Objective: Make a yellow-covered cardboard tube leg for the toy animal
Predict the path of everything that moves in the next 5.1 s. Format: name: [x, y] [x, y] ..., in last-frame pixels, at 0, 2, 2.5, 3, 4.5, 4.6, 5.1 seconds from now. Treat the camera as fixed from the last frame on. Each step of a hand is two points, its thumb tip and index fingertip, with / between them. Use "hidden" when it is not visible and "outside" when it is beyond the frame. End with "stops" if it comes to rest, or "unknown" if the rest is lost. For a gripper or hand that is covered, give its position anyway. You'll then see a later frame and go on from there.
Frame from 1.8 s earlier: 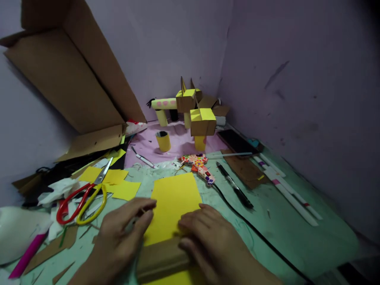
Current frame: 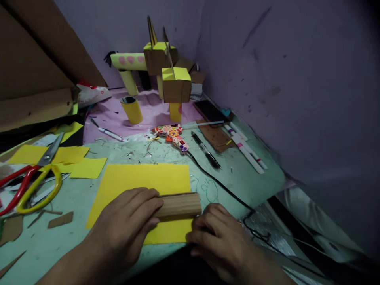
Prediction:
large yellow paper sheet: [145, 194] hidden hidden [154, 183] [142, 191] [143, 191] [144, 188]
brown cardboard tube: [166, 207] hidden [185, 207] [163, 212] [149, 217] [150, 216] [151, 212]
right hand: [196, 243]/[191, 241] [208, 226]/[210, 221] [197, 228]/[210, 192] [165, 240]/[169, 201] [168, 222]/[154, 208] [168, 221]/[154, 207] [166, 222]/[157, 201]

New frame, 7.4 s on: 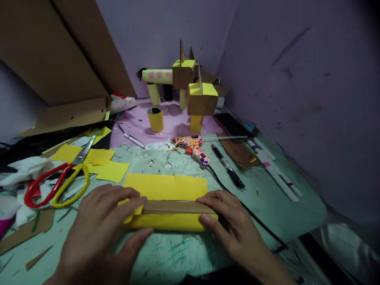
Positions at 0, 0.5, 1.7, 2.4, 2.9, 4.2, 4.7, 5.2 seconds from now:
large yellow paper sheet: [166, 196] [163, 190] [165, 184] [177, 184] [176, 184] hidden hidden [162, 214]
brown cardboard tube: [178, 207] [184, 202] hidden hidden hidden hidden hidden hidden
left hand: [146, 220]/[145, 203] [177, 220]/[185, 213] [178, 198]/[184, 190] [179, 190]/[186, 182] [178, 192]/[182, 183] unknown
right hand: [203, 214]/[196, 202] [202, 207]/[195, 200] [200, 194]/[194, 185] [200, 175]/[195, 181] [198, 174]/[196, 181] unknown

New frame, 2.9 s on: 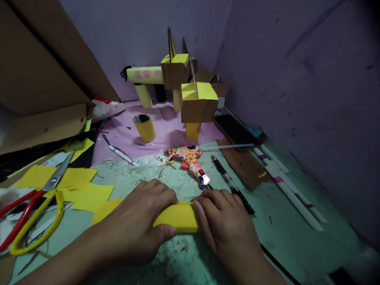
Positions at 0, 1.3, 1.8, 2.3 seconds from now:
large yellow paper sheet: [169, 217] hidden hidden [149, 267]

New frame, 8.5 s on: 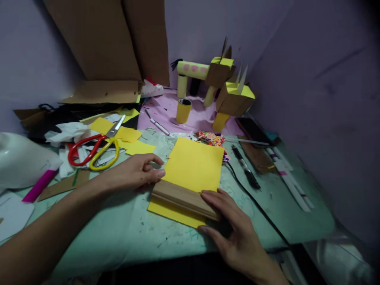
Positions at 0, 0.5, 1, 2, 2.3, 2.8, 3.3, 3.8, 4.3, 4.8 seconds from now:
large yellow paper sheet: [190, 178] [192, 177] [192, 177] [192, 177] [191, 189] [198, 164] [190, 172] stops
brown cardboard tube: [185, 200] [192, 202] [178, 202] [176, 199] [156, 178] [98, 109] [136, 126] [195, 189] [192, 198] [194, 200]
left hand: [167, 174]/[165, 167] [170, 194]/[168, 193] [164, 200]/[169, 198] [149, 195]/[166, 186] [128, 178]/[145, 168] [77, 123]/[74, 104] [111, 140]/[107, 120] [175, 193]/[185, 180] [174, 202]/[182, 186] [150, 178]/[158, 173]
right hand: [205, 224]/[204, 199] [206, 235]/[207, 196] [190, 222]/[182, 221] [201, 152]/[200, 146] [185, 154]/[181, 138] [195, 120]/[197, 126] [209, 194]/[206, 187] [234, 210]/[234, 189] [224, 220]/[238, 186] [221, 213]/[217, 194]

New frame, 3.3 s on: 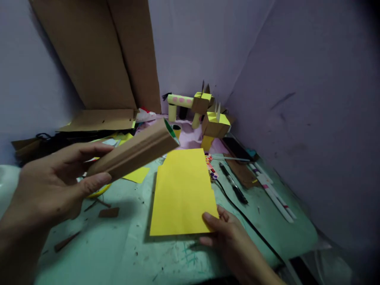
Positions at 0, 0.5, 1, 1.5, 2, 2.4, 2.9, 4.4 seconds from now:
large yellow paper sheet: [183, 192] [183, 193] [183, 193] [183, 193] [181, 197] [178, 199] [168, 201] [185, 190]
brown cardboard tube: [134, 154] [188, 209] [186, 219] [188, 221] [191, 224] [184, 228] [169, 236] [185, 217]
left hand: [112, 168]/[109, 150] [170, 215]/[178, 201] [168, 225]/[176, 207] [145, 202]/[153, 195] [141, 213]/[156, 210] [140, 222]/[156, 213] [137, 252]/[162, 230] [157, 221]/[178, 211]
right hand: [201, 213]/[198, 206] [225, 227]/[225, 206] [217, 240]/[226, 203] [214, 233]/[208, 213] [213, 236]/[206, 220] unknown

